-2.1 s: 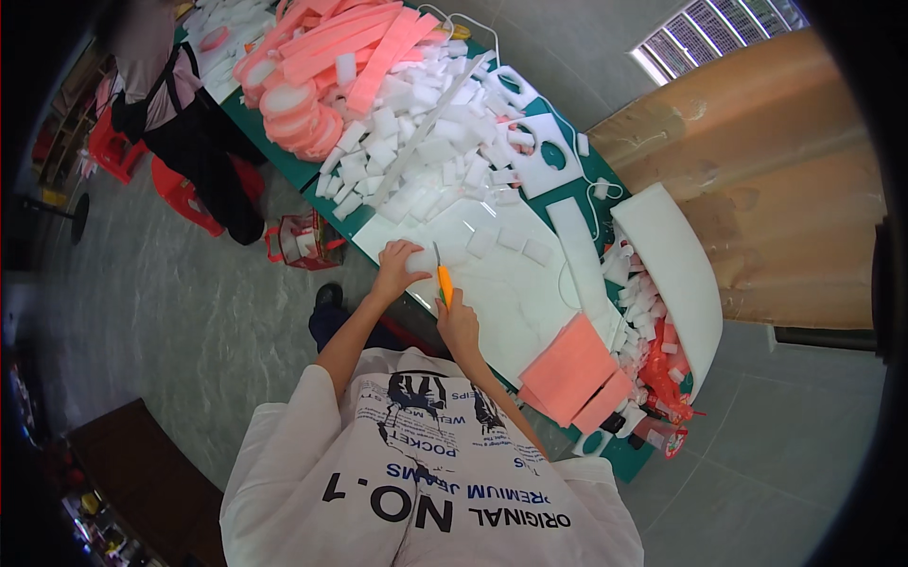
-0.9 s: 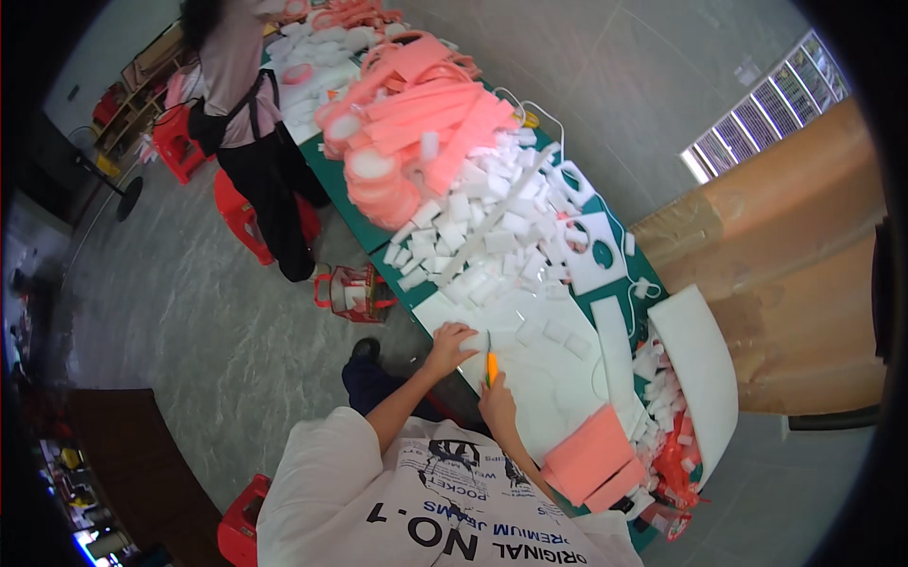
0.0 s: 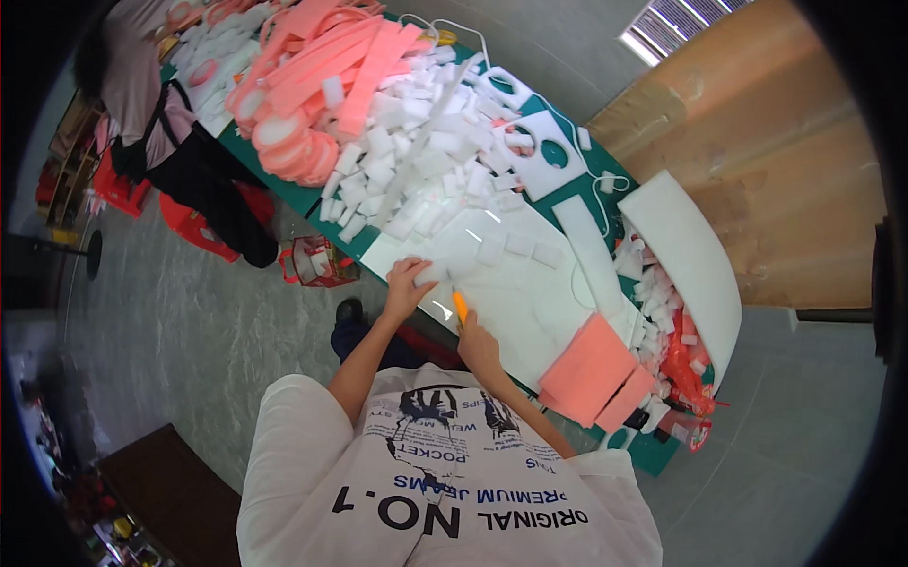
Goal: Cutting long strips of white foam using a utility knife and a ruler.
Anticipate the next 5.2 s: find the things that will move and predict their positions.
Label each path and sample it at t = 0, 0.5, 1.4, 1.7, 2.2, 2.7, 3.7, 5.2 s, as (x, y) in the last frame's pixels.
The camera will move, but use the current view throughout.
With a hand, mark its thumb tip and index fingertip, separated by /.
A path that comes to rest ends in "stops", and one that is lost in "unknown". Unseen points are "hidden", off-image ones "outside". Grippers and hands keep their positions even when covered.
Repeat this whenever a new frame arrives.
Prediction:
orange utility knife: (460, 305) (453, 291) (566, 346) (557, 355) (555, 364) (551, 349) (552, 325) (546, 283)
long metal ruler: (423, 140) (423, 140) (423, 140) (423, 140) (423, 140) (423, 140) (423, 140) (431, 100)
long white foam strip: (592, 257) (592, 257) (592, 257) (592, 257) (592, 257) (592, 257) (592, 257) (543, 253)
short white foam piece: (433, 274) (430, 271) (481, 277) (484, 281) hidden hidden hidden hidden
handful of small white foam blocks: (518, 247) (518, 247) (518, 247) (518, 247) (527, 256) (513, 282) (373, 109) hidden
left hand: (434, 285)/(429, 265) (431, 284)/(426, 263) (484, 305)/(489, 275) (482, 308)/(486, 287) (518, 285)/(527, 270) (510, 302)/(520, 293) (386, 123)/(377, 103) (411, 189)/(404, 188)
right hand: (459, 327)/(470, 321) (453, 318)/(465, 309) (555, 354)/(554, 356) (546, 359)/(546, 361) (545, 369)/(544, 371) (544, 353)/(542, 356) (543, 339)/(556, 334) (519, 298)/(544, 298)

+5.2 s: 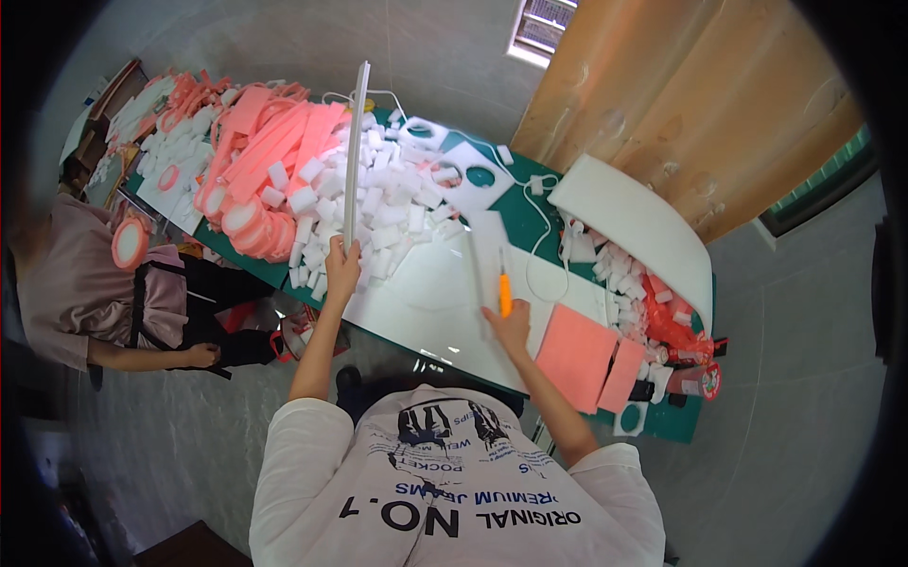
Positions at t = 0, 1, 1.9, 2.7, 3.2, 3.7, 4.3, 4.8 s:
orange utility knife: (504, 292) (489, 330) (489, 325) (487, 322) (488, 322) (488, 322) (491, 322) (537, 304)
long metal ruler: (353, 163) (460, 293) (473, 292) (471, 288) (470, 289) (470, 287) (463, 284) (447, 329)
long white foam strip: (491, 265) (477, 303) (482, 303) stops
left hand: (357, 242)/(352, 243) (420, 361)/(409, 357) (438, 362)/(429, 353) (438, 359)/(433, 363) (440, 358)/(432, 360) (432, 354)/(430, 361) (427, 349)/(417, 350) (344, 314)/(349, 302)
right hand: (482, 312)/(507, 306) (464, 344)/(472, 345) (469, 337)/(482, 336) (468, 336)/(482, 333) (468, 336)/(481, 334) (469, 336)/(481, 335) (470, 334)/(480, 334) (523, 319)/(531, 302)

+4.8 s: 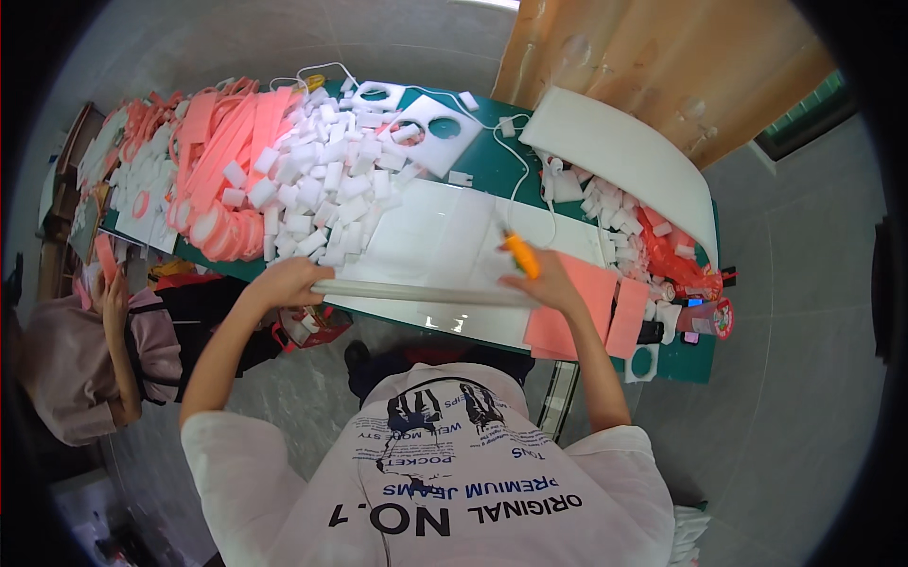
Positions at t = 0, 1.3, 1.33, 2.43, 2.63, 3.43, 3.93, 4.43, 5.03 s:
orange utility knife: (521, 254) (490, 254) (490, 251) (488, 244) (490, 245) (498, 239) (507, 248) (477, 318) (485, 325)
long metal ruler: (426, 295) (455, 245) (456, 246) (454, 251) (453, 252) (456, 262) stops
left hand: (320, 297)/(323, 284) (432, 314)/(427, 308) (434, 314)/(429, 308) (435, 318)/(422, 313) (437, 318)/(422, 314) (457, 282)/(441, 261) (467, 286)/(456, 246) (467, 221)/(454, 217) (465, 222)/(449, 213)
right hand: (507, 272)/(514, 252) (466, 266)/(485, 258) (469, 263)/(490, 256) (470, 264)/(481, 257) (470, 264)/(482, 256) (479, 254)/(486, 241) (484, 262)/(488, 258) (452, 332)/(471, 328) (455, 337)/(467, 331)

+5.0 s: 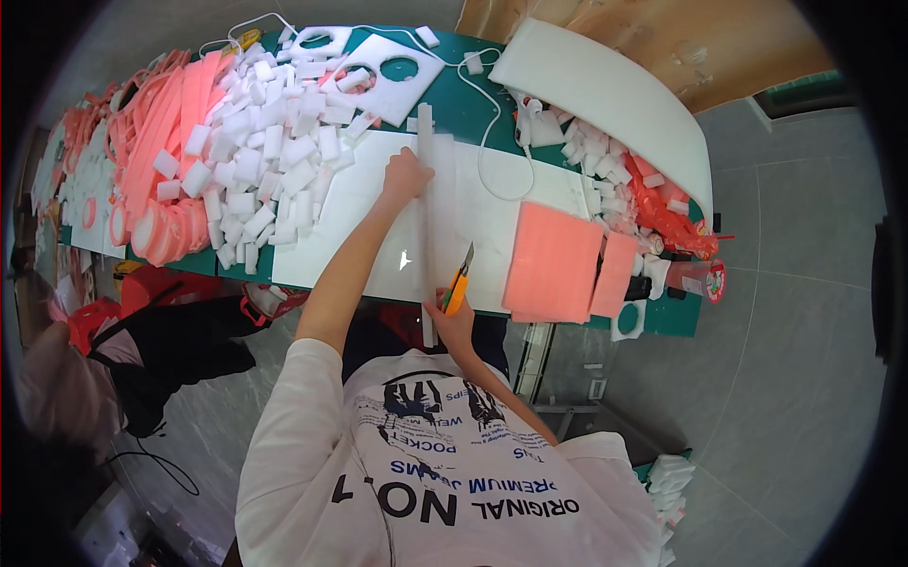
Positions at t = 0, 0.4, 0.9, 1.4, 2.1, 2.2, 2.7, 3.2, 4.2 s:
orange utility knife: (458, 288) (467, 284) (466, 175) (447, 167) (448, 167) (450, 170) (470, 205) (487, 203) (480, 188)
left hand: (429, 173)/(409, 164) (429, 196)/(418, 150) (425, 211)/(429, 157) (427, 224)/(430, 155) (434, 223)/(433, 156) (441, 227)/(431, 157) (435, 227)/(430, 157) (428, 233)/(429, 157) (429, 234)/(428, 158)
right hand: (426, 303)/(439, 295) (444, 293)/(452, 293) (458, 203)/(470, 192) (443, 192)/(458, 167) (444, 187)/(459, 164) (445, 183)/(454, 170) (472, 207)/(463, 207) (490, 205)/(479, 209) (468, 210)/(479, 203)

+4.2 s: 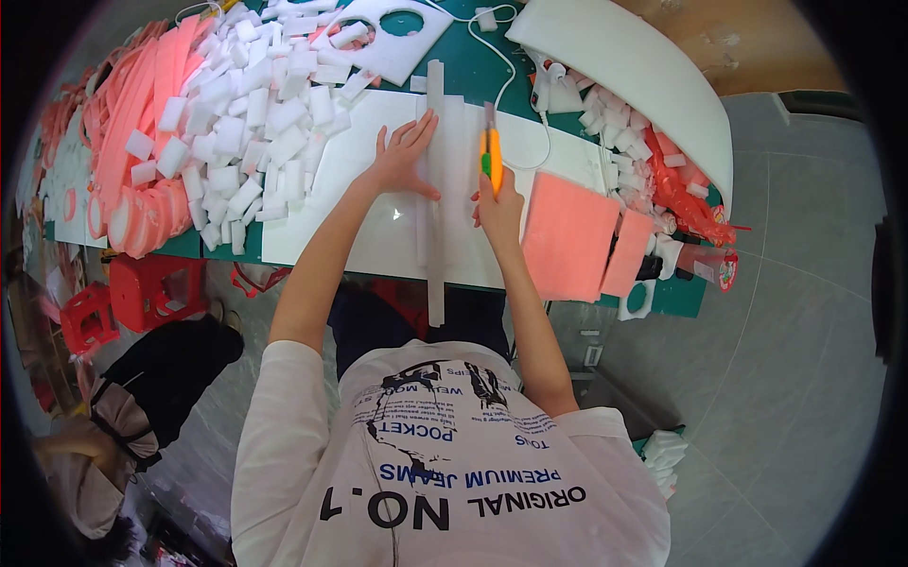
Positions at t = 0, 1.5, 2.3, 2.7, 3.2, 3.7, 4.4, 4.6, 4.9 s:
orange utility knife: (492, 155) (453, 123) (457, 131) (455, 135) (453, 162) (456, 189) (456, 198) (456, 202) (462, 201)
right hand: (480, 179)/(491, 171) (450, 145)/(464, 135) (454, 152)/(470, 145) (456, 161)/(468, 146) (452, 190)/(467, 168) (457, 217)/(469, 192) (461, 229)/(469, 192) (459, 234)/(468, 196) (463, 232)/(472, 200)

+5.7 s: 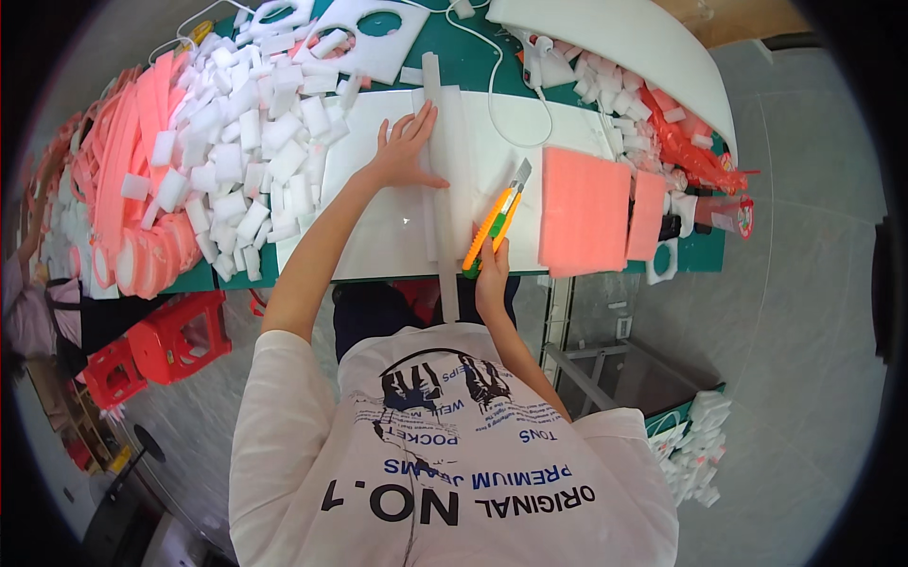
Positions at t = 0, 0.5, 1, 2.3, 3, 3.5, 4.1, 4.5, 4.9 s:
orange utility knife: (497, 218) (489, 224) (469, 254) (462, 260) (463, 134) (452, 126) (450, 170) (450, 194) (454, 204)
long white foam strip: (445, 173) (433, 176) (430, 176) (427, 177) (434, 180) stops
left hand: (441, 187)/(433, 110) (424, 195)/(440, 132) (429, 200)/(444, 138) (415, 255)/(412, 201) (431, 209)/(431, 135) (432, 210)/(439, 141) (434, 209)/(440, 141) unknown
right hand: (488, 238)/(482, 234) (484, 242)/(473, 236) (467, 275)/(458, 263) (462, 275)/(449, 263) (459, 163)/(477, 142) (450, 150)/(468, 128) (451, 202)/(468, 174) (452, 220)/(468, 199) (454, 234)/(470, 211)

